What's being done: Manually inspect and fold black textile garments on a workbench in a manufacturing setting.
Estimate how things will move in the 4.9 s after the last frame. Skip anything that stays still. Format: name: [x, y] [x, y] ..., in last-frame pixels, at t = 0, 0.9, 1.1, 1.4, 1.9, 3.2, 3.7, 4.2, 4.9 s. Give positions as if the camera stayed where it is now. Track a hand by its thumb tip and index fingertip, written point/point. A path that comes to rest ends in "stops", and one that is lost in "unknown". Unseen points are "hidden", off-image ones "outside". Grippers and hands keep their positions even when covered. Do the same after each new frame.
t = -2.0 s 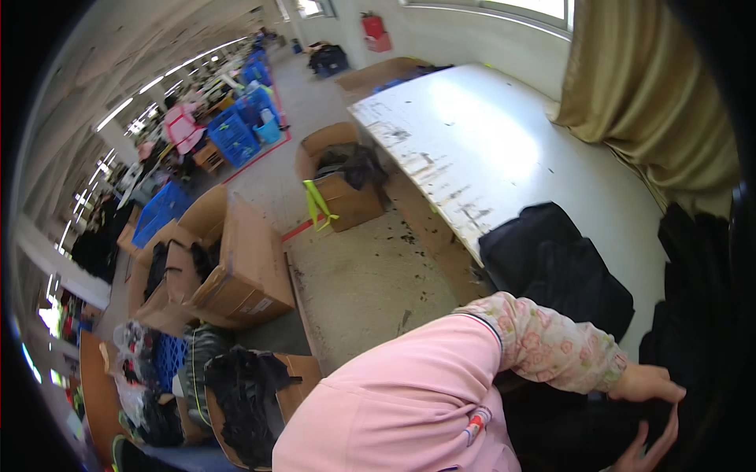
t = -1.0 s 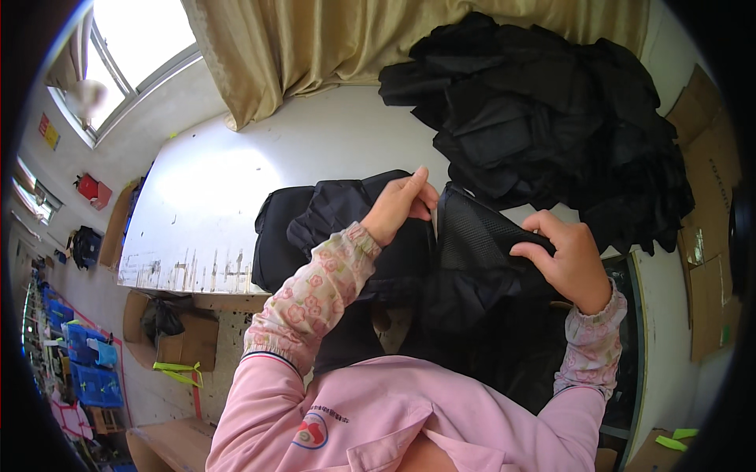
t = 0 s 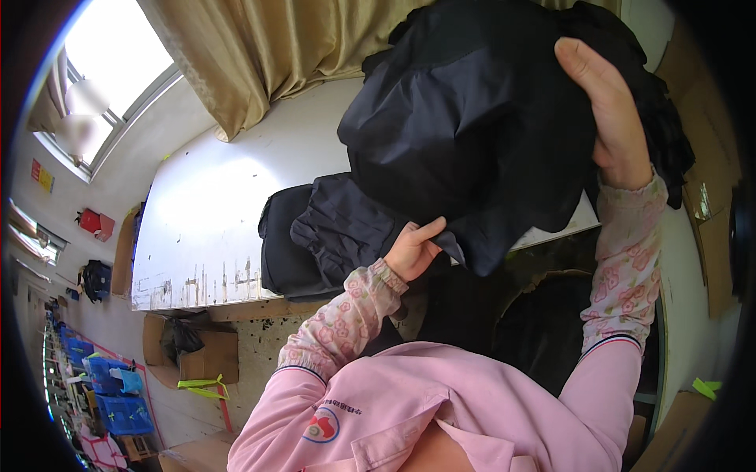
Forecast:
black fabric panel with mesh: [467, 147] [483, 166] [408, 181] [335, 194] [344, 137] [325, 186] [355, 211] [360, 225] [360, 225]
black fabric panel with mesh: hidden hidden hidden hidden hidden hidden [502, 117] [502, 117] [496, 147]
left hand: [433, 216]/[453, 214] [337, 176]/[346, 174] [401, 203]/[409, 204] [415, 227]/[424, 230] [418, 286]/[422, 263] [384, 219]/[411, 217] [266, 237]/[262, 228] [256, 245]/[240, 236] [367, 256]/[357, 229]
right hand: [561, 49]/[541, 52] [567, 91]/[542, 78] outside [226, 51]/[274, 13] outside outside [416, 179]/[423, 141] [497, 154]/[496, 121] [529, 178]/[517, 163]

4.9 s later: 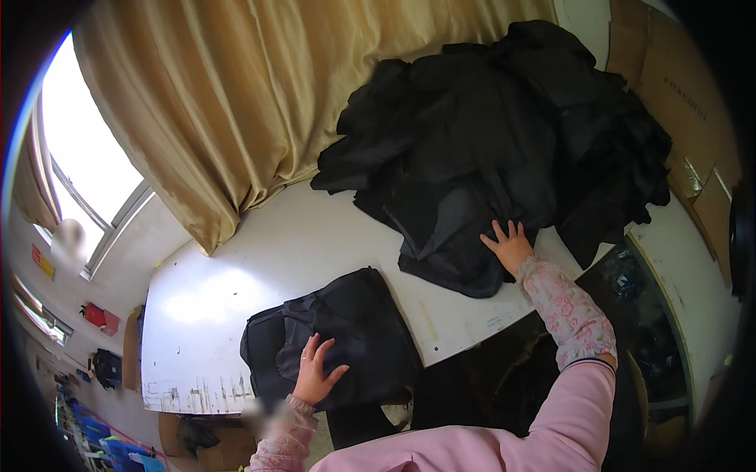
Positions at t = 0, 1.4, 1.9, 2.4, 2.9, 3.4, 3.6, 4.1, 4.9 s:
black fabric panel with mesh: [455, 230] [335, 191] [346, 252] [390, 342] [384, 372] [367, 365] [386, 335] [405, 276] [380, 314]
left hand: [344, 369]/[331, 345] [303, 281]/[279, 255] [341, 267]/[349, 244] [338, 312]/[358, 297] [359, 366]/[379, 329] [295, 292]/[315, 296] [277, 286]/[295, 286] [400, 372]/[402, 338] [253, 307]/[281, 306]
right hand: [501, 247]/[485, 235] [396, 134]/[374, 134] [429, 183]/[422, 149] [464, 263]/[457, 253] [463, 259]/[462, 231] [405, 334]/[408, 310] [411, 284]/[423, 272] [427, 120]/[412, 123] [490, 220]/[486, 226]

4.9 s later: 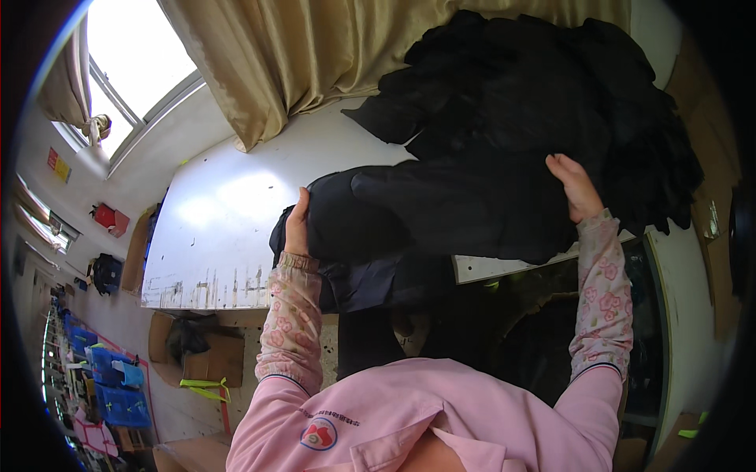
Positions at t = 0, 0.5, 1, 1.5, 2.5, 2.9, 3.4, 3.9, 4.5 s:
black fabric panel with mesh: [437, 212] [342, 222] [343, 167] [350, 248] [309, 237] stops
black fabric panel with mesh: hidden hidden hidden [502, 179] [376, 94] [417, 114] [414, 164] [522, 196] [424, 201]
left hand: [305, 185]/[334, 189] [399, 200]/[413, 200] [317, 237]/[333, 235] [281, 262]/[271, 250] [338, 148]/[318, 126] [363, 113]/[378, 96] [367, 108]/[373, 99] [469, 274]/[492, 249] [413, 182]/[435, 169]
right hand: [548, 158]/[542, 163] [200, 108]/[240, 59] [318, 13]/[306, 14] [422, 238]/[430, 213] [421, 68]/[426, 51] [459, 71]/[477, 34] [434, 166]/[428, 152] [539, 76]/[528, 62] [437, 191]/[444, 153]

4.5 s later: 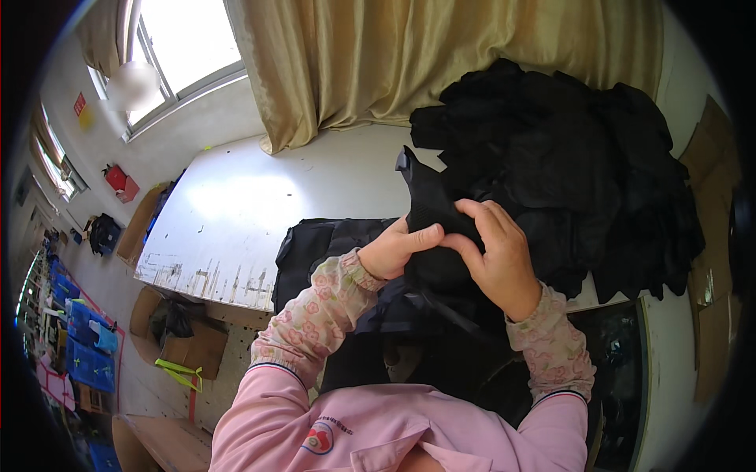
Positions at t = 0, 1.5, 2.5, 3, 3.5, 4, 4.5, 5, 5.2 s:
black fabric panel with mesh: [439, 242] [433, 231] [432, 265] [428, 229] [365, 275] [393, 286] stops
black fabric panel with mesh: hidden hidden hidden hidden [507, 223] [516, 214] [458, 245] [479, 226] [469, 224]
left hand: [434, 224]/[454, 215] [453, 279]/[475, 273] [390, 264]/[402, 265] [280, 235]/[290, 236] [270, 264]/[268, 266] [383, 240]/[397, 247] [440, 248]/[449, 241] [438, 258]/[415, 194] [467, 284]/[466, 208]
right hand: [454, 236]/[466, 203] [491, 210]/[497, 213] [309, 77]/[320, 77] [461, 180]/[452, 157] [510, 222]/[515, 215] [515, 227]/[522, 207] [471, 310]/[466, 302] [521, 263]/[522, 252] [486, 244]/[486, 225]

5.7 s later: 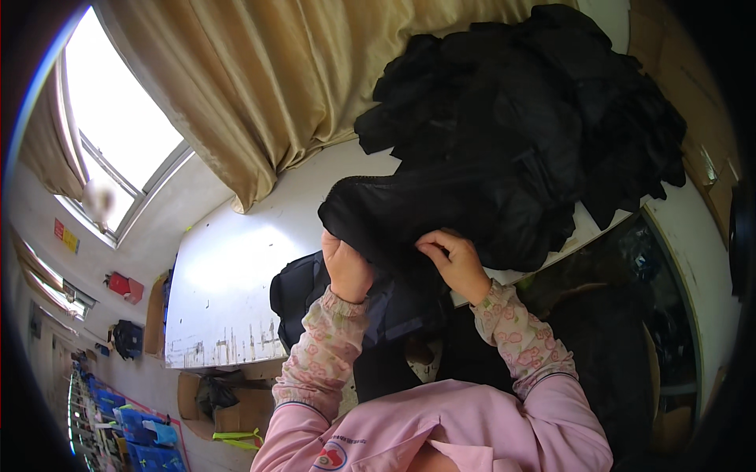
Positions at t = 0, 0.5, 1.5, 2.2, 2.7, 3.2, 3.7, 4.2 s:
black fabric panel with mesh: [402, 218] [393, 247] [417, 260] [462, 188] [416, 193] [414, 237] [464, 201] [353, 232]
left hand: [353, 220]/[357, 215] [343, 224]/[355, 213] [365, 222]/[392, 215] [441, 325]/[423, 283] [472, 280]/[435, 253] [362, 264]/[353, 244] [365, 235]/[382, 231] [405, 286]/[428, 288]
right hand: [421, 254]/[421, 238] [447, 236]/[443, 229] [442, 245]/[440, 223] [456, 88]/[468, 85] [407, 133]/[418, 131] [507, 156]/[512, 152] [448, 64]/[433, 68] [267, 81]/[270, 95]

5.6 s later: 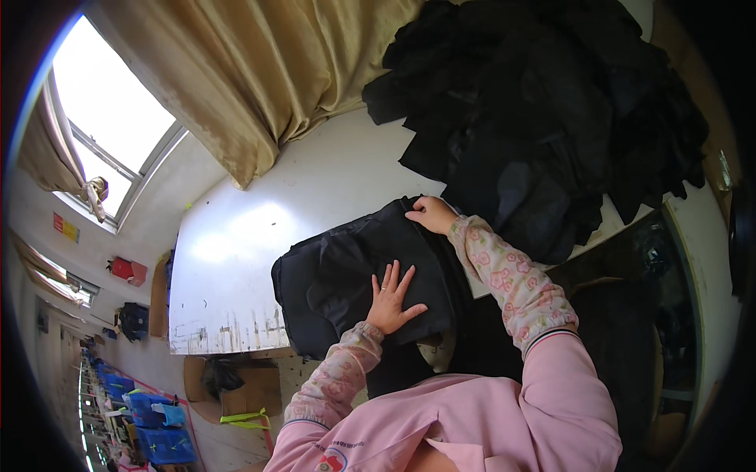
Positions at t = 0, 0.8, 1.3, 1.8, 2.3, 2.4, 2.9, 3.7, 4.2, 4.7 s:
black fabric panel with mesh: [508, 189] [508, 189] [508, 189] [528, 199] [518, 207] [511, 195] [511, 300] [505, 314] [491, 302] [517, 316]
right hand: [413, 214]/[415, 210] [433, 196]/[436, 198] [528, 165]/[539, 158] [551, 138]/[550, 141] [546, 139]/[546, 142] [554, 141]/[555, 142] [494, 323]/[496, 315] [516, 279]/[518, 259] [514, 282]/[522, 259] [536, 253]/[536, 234]

